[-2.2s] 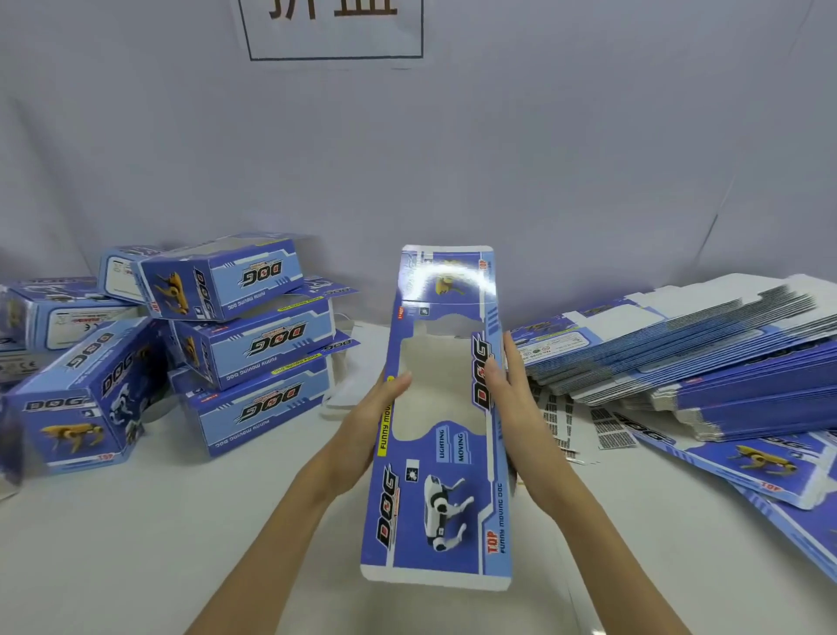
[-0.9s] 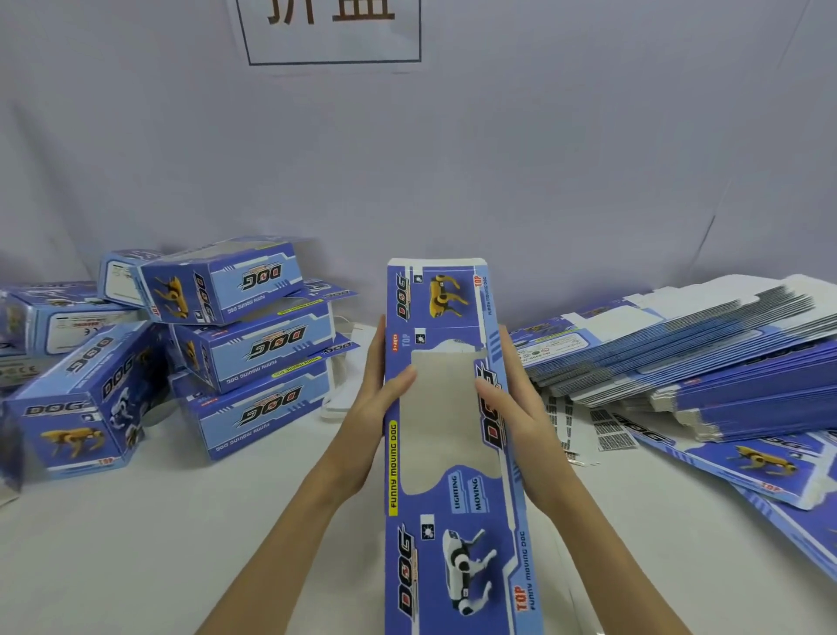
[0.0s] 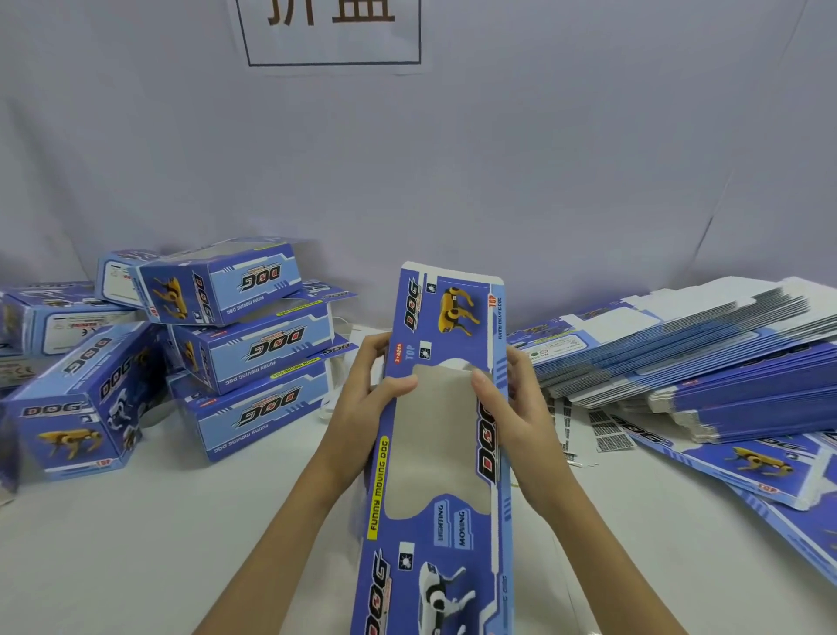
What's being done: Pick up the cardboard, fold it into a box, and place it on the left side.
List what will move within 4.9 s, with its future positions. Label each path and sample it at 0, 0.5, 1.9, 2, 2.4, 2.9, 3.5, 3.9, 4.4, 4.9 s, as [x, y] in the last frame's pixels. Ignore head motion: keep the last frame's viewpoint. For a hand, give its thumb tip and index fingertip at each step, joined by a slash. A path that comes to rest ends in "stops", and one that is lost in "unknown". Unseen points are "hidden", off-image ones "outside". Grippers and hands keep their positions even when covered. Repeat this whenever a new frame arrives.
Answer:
blue DOG toy cardboard box: [438, 452] [448, 390] [443, 466] [438, 470] [423, 478] [421, 482] [418, 451] [417, 466] [401, 409] [400, 404]
left hand: [415, 372]/[406, 336] [397, 341]/[398, 342] [391, 349]/[415, 359] [394, 352]/[418, 370] [408, 375]/[416, 386] [417, 371]/[407, 385] [415, 370]/[425, 366] [421, 394]/[436, 402] [473, 465]/[438, 344] [474, 451]/[428, 330]
right hand: [472, 369]/[484, 340] [441, 421]/[441, 406] [486, 373]/[468, 382] [481, 378]/[463, 390] [478, 373]/[449, 380] [461, 382]/[449, 398] [480, 372]/[468, 373] [483, 386]/[461, 390] [463, 391]/[468, 346] [477, 376]/[476, 333]

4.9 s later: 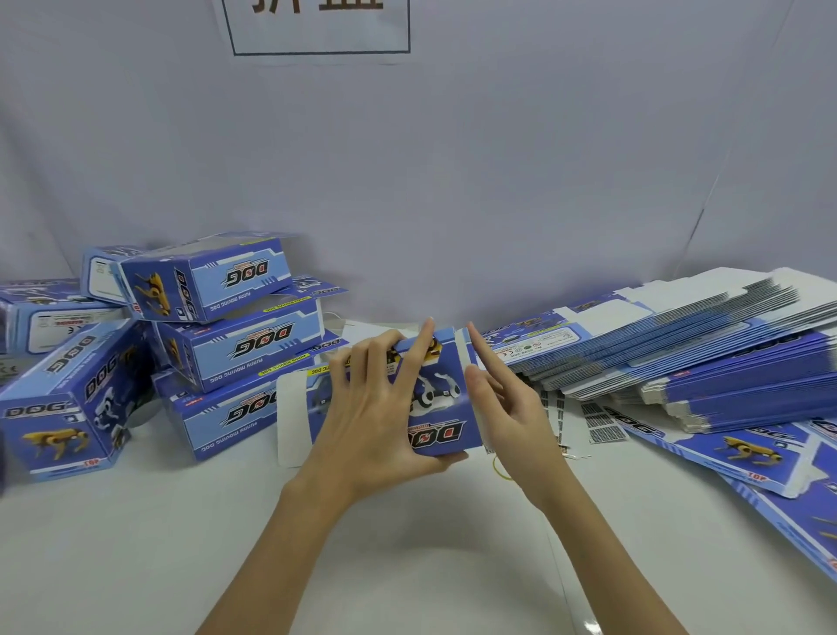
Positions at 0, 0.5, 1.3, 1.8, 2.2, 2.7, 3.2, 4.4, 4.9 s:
blue DOG toy cardboard box: [392, 399] [401, 402] [405, 406] [384, 397] [378, 400] [388, 380] [428, 362] [445, 422] [449, 433]
left hand: [467, 445]/[420, 324] [479, 453]/[439, 335] [487, 457]/[446, 342] [452, 419]/[401, 320] [455, 421]/[400, 325] [457, 408]/[396, 311] [394, 346]/[391, 306] [417, 372]/[394, 322] [425, 376]/[409, 339]
right hand: [470, 370]/[468, 327] [476, 365]/[470, 330] [483, 366]/[470, 333] [460, 379]/[450, 346] [458, 386]/[449, 352] [435, 393]/[455, 340] [427, 414]/[472, 327] [456, 380]/[488, 325] [455, 375]/[477, 344]

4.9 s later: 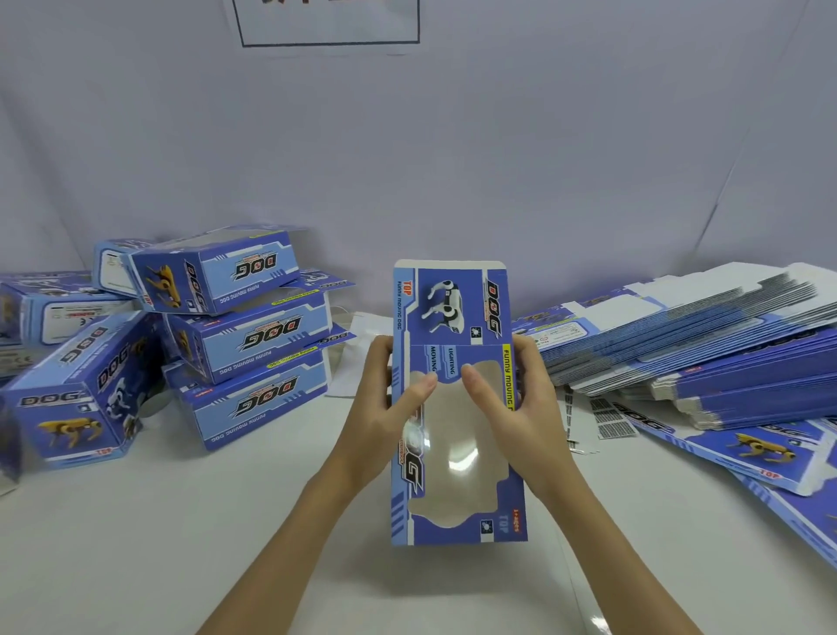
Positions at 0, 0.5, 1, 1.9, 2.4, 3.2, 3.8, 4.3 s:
blue DOG toy cardboard box: [458, 426] [452, 399] [417, 395] [449, 442] [449, 443] [460, 360] [422, 354] [406, 329]
left hand: [434, 369]/[419, 331] [400, 336]/[375, 285] [386, 335]/[368, 321] [431, 359]/[412, 340] [419, 349]/[420, 336] [513, 435]/[440, 314] [380, 332]/[362, 307] [361, 326]/[354, 301]
right hand: [464, 368]/[486, 337] [424, 395]/[475, 322] [463, 362]/[491, 310] [506, 342]/[477, 343] [490, 356]/[476, 341] [527, 337]/[524, 296] [446, 372]/[470, 333] [441, 400]/[471, 326]

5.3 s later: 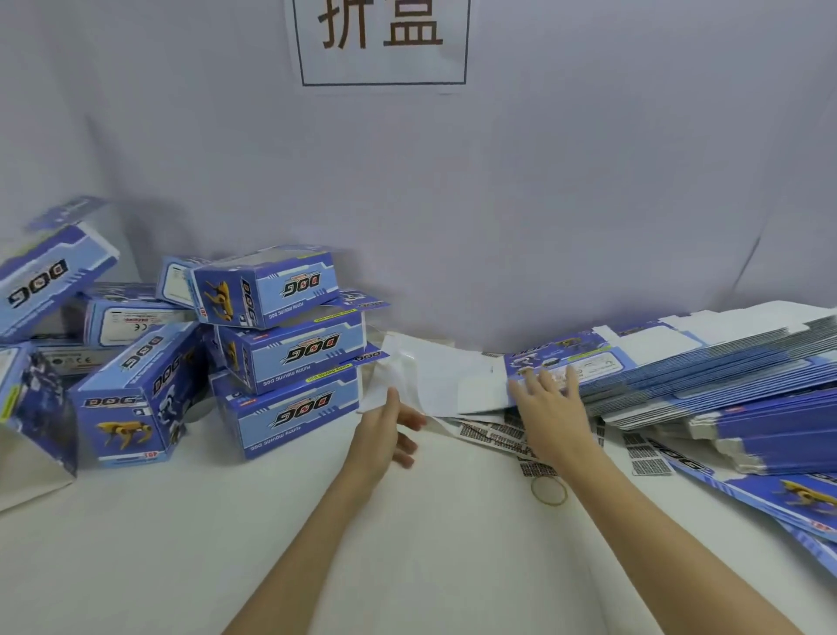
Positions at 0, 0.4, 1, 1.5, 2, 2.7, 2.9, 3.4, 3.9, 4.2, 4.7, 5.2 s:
blue DOG toy cardboard box: [588, 360] [535, 317] [470, 404] [492, 423] [445, 462] [448, 490] [453, 491] [446, 471] [446, 420] [461, 421] [502, 428] [480, 450]
left hand: [391, 390]/[422, 424] [405, 391]/[413, 396] [424, 394]/[393, 355] [429, 402]/[403, 361] [455, 435]/[398, 349] [455, 479]/[441, 379] [454, 467]/[446, 385] [455, 437]/[443, 379] [433, 376]/[436, 371] [437, 374]/[436, 361] [461, 380]/[448, 349] [443, 368]/[430, 339]
right hand: [534, 414]/[514, 373] [539, 333]/[514, 301] [540, 398]/[527, 387] [569, 386]/[546, 381] [555, 387]/[545, 388] [553, 409]/[528, 440] [574, 395]/[531, 423] [616, 369]/[562, 394] [459, 404]/[506, 360] [484, 387]/[510, 352] [521, 381]/[533, 346] [509, 397]/[528, 347]

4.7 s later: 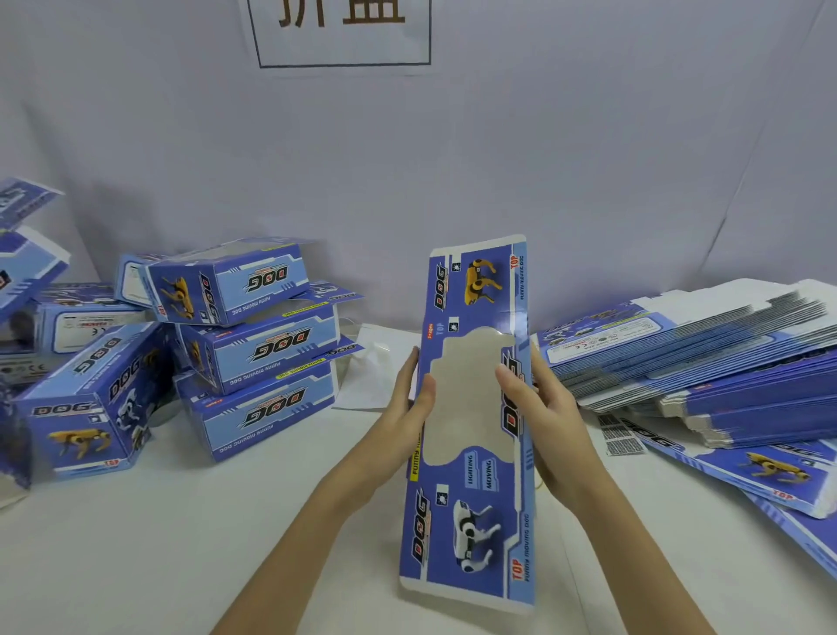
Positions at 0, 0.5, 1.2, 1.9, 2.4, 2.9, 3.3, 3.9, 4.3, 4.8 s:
blue DOG toy cardboard box: [473, 416] [451, 440] [452, 466] [432, 422] [435, 388] [449, 405] [466, 429] [450, 458] [444, 465] [435, 474]
left hand: [432, 369]/[420, 339] [414, 358]/[400, 329] [438, 378]/[434, 360] [391, 352]/[362, 316] [398, 372]/[413, 365] [408, 351]/[383, 319] [433, 371]/[425, 338] [418, 363]/[400, 362] [410, 365]/[420, 344] [410, 369]/[410, 383]
right hand: [493, 369]/[505, 332] [481, 385]/[500, 333] [488, 397]/[492, 382] [480, 372]/[439, 389] [480, 379]/[495, 340] [475, 402]/[494, 344] [501, 372]/[510, 346] [489, 381]/[491, 371] [484, 387]/[480, 362] [471, 387]/[468, 374]

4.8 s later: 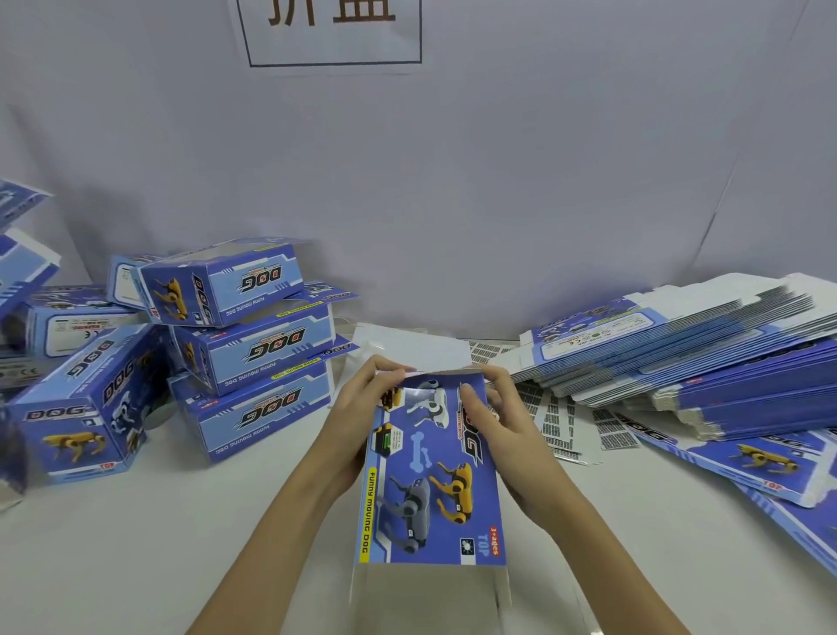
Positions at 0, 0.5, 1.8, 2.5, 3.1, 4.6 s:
blue DOG toy cardboard box: [432, 471] [445, 486] [425, 393] [413, 397] [412, 399] [410, 408]
left hand: [405, 367]/[406, 381] [430, 374]/[416, 389] [473, 461]/[445, 333] [474, 460]/[440, 326] [471, 459]/[443, 330] [478, 458]/[449, 340]
right hand: [466, 384]/[462, 372] [470, 380]/[453, 386] [492, 371]/[499, 318] [491, 370]/[490, 327] [501, 362]/[490, 319] [490, 374]/[480, 342]

